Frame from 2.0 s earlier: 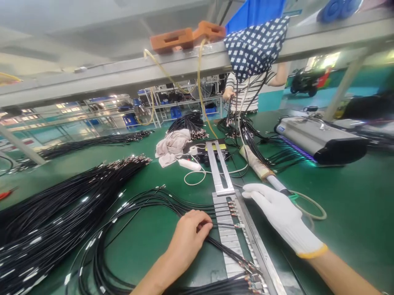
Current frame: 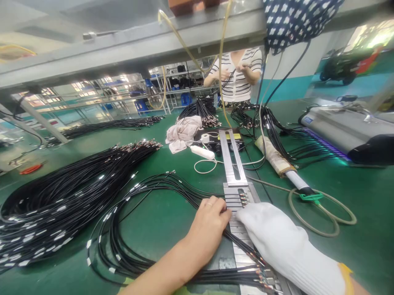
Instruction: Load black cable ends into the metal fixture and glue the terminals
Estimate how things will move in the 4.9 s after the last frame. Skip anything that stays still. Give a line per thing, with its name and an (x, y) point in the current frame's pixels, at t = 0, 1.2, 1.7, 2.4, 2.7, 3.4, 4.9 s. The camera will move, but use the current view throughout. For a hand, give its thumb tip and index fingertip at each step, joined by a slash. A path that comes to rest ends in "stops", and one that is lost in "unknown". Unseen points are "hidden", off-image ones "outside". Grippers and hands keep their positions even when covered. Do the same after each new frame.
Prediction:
left hand: (227, 215)/(230, 215) (221, 211)/(224, 218) (222, 209)/(225, 218) (221, 209)/(224, 216) (221, 209)/(224, 215) (226, 212)/(235, 218) (223, 212)/(229, 217)
right hand: (251, 219)/(241, 218) (264, 189)/(253, 189) (265, 188)/(254, 188) (265, 187)/(254, 187) (265, 188)/(254, 188) (255, 215)/(240, 210) (263, 191)/(252, 186)

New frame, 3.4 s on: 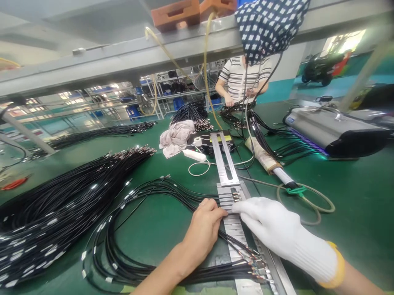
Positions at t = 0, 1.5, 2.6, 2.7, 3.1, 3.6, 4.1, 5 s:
left hand: (221, 213)/(230, 218) (218, 213)/(224, 217) (215, 211)/(214, 222) (215, 210)/(215, 222) (216, 209)/(216, 221) (217, 211)/(217, 222) stops
right hand: (247, 213)/(233, 209) (254, 189)/(244, 186) unknown

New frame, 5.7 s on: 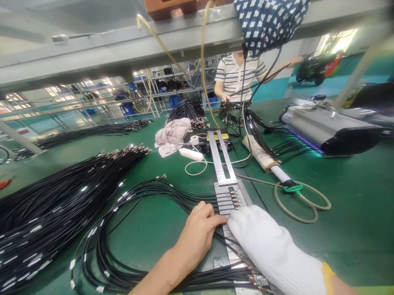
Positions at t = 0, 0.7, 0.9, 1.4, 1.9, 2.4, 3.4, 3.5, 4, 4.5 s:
black cable with metal terminals: hidden hidden hidden (228, 239) (228, 228) (228, 224) (230, 222) (231, 224) stops
left hand: (217, 217)/(228, 221) (224, 231)/(229, 229) (217, 230)/(230, 231) (219, 234)/(221, 238) (220, 229)/(222, 235) (219, 222)/(222, 230) (223, 223)/(228, 228) (223, 223)/(228, 229) (222, 227)/(230, 233) (224, 229)/(233, 234)
right hand: (245, 221)/(237, 230) (238, 225)/(234, 224) (237, 228)/(231, 224) (256, 198)/(247, 197) (261, 192)/(251, 192) (260, 193)/(250, 194) (260, 201)/(247, 198) (260, 202)/(246, 199) (252, 213)/(238, 214) (255, 241)/(237, 238)

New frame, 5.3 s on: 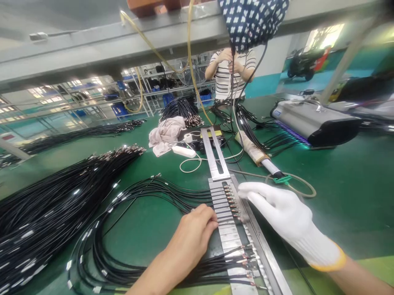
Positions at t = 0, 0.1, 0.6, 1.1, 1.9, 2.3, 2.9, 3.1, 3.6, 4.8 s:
black cable with metal terminals: hidden hidden hidden hidden hidden hidden hidden (216, 235) (222, 225) (223, 225)
left hand: (213, 220)/(217, 230) (212, 217)/(216, 225) (214, 218)/(217, 226) (215, 221)/(219, 229) (222, 228)/(228, 232) unknown
right hand: (251, 191)/(239, 190) (252, 191)/(239, 189) (253, 190)/(240, 187) (247, 202)/(233, 202) (239, 238)/(230, 234) unknown

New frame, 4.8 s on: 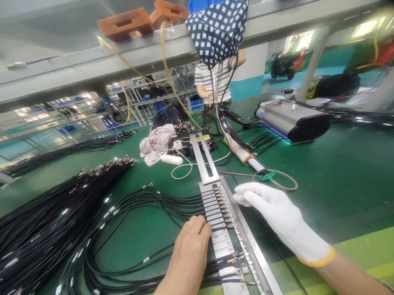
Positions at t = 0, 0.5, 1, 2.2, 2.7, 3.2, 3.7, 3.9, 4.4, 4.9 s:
black cable with metal terminals: hidden hidden hidden (214, 248) (226, 260) (215, 235) (220, 238) (221, 238) (222, 237) (224, 238)
left hand: (205, 229)/(210, 238) (209, 230)/(217, 237) (214, 235)/(222, 242) (203, 237)/(208, 250) (216, 263)/(225, 261) (205, 237)/(212, 252) (209, 238)/(214, 249) (211, 239)/(216, 248) (212, 236)/(217, 245) (214, 240)/(221, 248)
right hand: (242, 192)/(236, 192) (242, 205)/(231, 206) (239, 242)/(227, 243) (238, 209)/(231, 209) unknown

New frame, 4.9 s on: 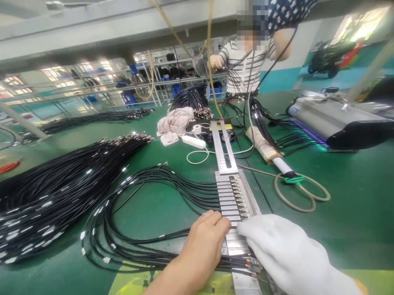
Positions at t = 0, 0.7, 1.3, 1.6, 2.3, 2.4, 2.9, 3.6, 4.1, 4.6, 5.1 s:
left hand: (223, 226)/(228, 235) (221, 239)/(231, 245) (216, 228)/(219, 240) (220, 227)/(224, 237) (222, 227)/(227, 237) (223, 226)/(227, 235) (225, 230)/(232, 241) (221, 239)/(233, 246) (213, 234)/(218, 247) (219, 232)/(224, 244) (221, 233)/(227, 244)
right hand: (258, 234)/(242, 232) (255, 223)/(241, 224) (267, 199)/(254, 198) (271, 200)/(254, 198) (272, 202)/(255, 200) (272, 202)/(255, 200) (259, 238)/(244, 238) (258, 228)/(244, 224) (267, 201)/(256, 199) stops

